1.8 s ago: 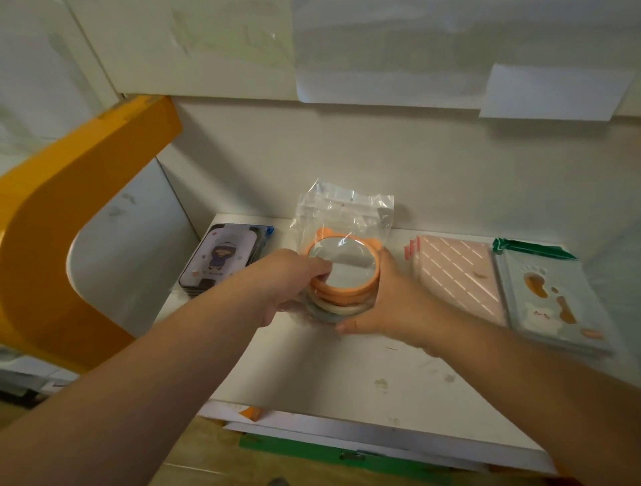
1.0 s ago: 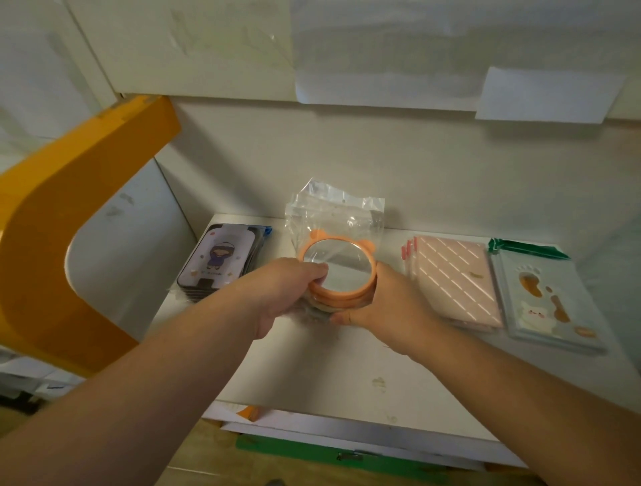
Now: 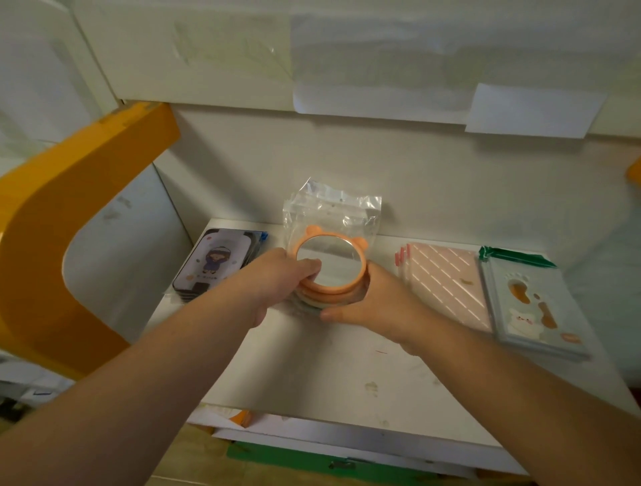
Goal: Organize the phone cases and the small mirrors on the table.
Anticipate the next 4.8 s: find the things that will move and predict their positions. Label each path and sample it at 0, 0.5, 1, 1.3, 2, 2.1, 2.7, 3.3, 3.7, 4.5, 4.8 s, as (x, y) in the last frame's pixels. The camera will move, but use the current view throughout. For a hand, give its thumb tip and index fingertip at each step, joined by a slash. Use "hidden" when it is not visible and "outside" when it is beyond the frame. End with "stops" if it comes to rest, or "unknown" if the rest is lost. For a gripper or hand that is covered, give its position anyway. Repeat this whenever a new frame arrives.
left hand: (322, 265)/(310, 275) (320, 254)/(300, 258) (322, 271)/(311, 278) (319, 264)/(311, 274) (323, 261)/(314, 278) (325, 258)/(311, 274) (325, 272)/(320, 287) (324, 260)/(305, 266) (325, 284)/(312, 282) (327, 280)/(305, 274) (329, 262)/(298, 263)
right hand: (327, 317)/(325, 271) (337, 304)/(343, 278) (331, 342)/(356, 247) (324, 312)/(347, 242) (332, 325)/(353, 250) (334, 326)/(354, 252) (324, 325)/(348, 259) (331, 325)/(353, 264) (326, 328)/(348, 271) (349, 274)/(349, 281) (345, 267)/(353, 270)

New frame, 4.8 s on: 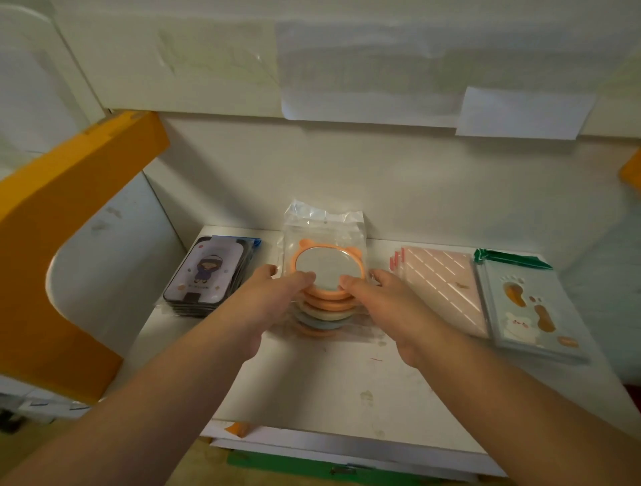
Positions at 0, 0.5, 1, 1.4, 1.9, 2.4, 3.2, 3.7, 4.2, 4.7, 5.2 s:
stack of pink quilted compact mirrors: (443, 290) (443, 290) (443, 290) (441, 286) (444, 282) (448, 280) (448, 294) (457, 275) (424, 286) (419, 289) (419, 289)
left hand: (320, 270)/(291, 270) (305, 251)/(287, 262) (433, 290)/(422, 256) (468, 332)/(438, 314) (455, 310)/(451, 297) (453, 295)/(448, 290) (431, 320)/(433, 277) (459, 307)/(443, 281) (424, 302)/(401, 283) (495, 316)/(497, 301) (536, 309)/(529, 308)
right hand: (338, 275)/(347, 276) (345, 257)/(355, 263) (456, 287)/(465, 264) (475, 304)/(462, 296) (471, 320)/(462, 329) (483, 307)/(479, 315) (474, 303)/(485, 276) (483, 275)/(483, 268) (457, 290)/(444, 287) (543, 283)/(539, 260) (558, 317)/(559, 315)

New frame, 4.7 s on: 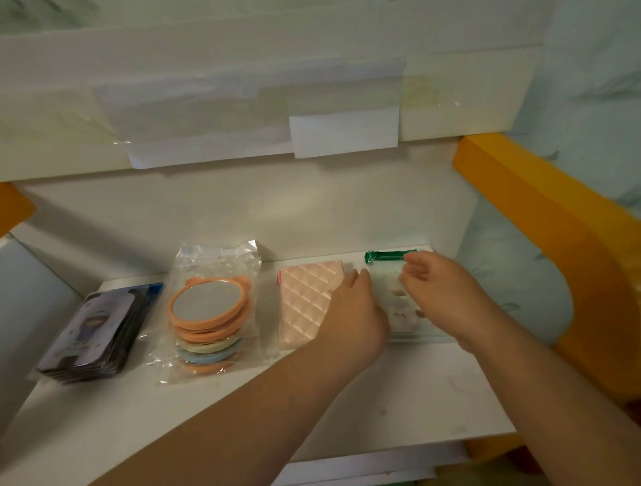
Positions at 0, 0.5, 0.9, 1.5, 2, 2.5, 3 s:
stack of green-topped packets with footprint design: (401, 296) (416, 294) (422, 293) (427, 285) (419, 287) (413, 290) (411, 290)
left hand: (366, 314)/(370, 300) (406, 299)/(403, 299) (417, 296)/(410, 292) (401, 306)/(403, 262) (405, 302)/(398, 291) (400, 303)/(376, 289) (405, 300)/(393, 280)
right hand: (398, 275)/(401, 254) (427, 302)/(431, 300) (441, 294)/(439, 300) (430, 300)/(443, 267) (440, 290)/(438, 304) (427, 292)/(434, 308) (432, 295)/(437, 300)

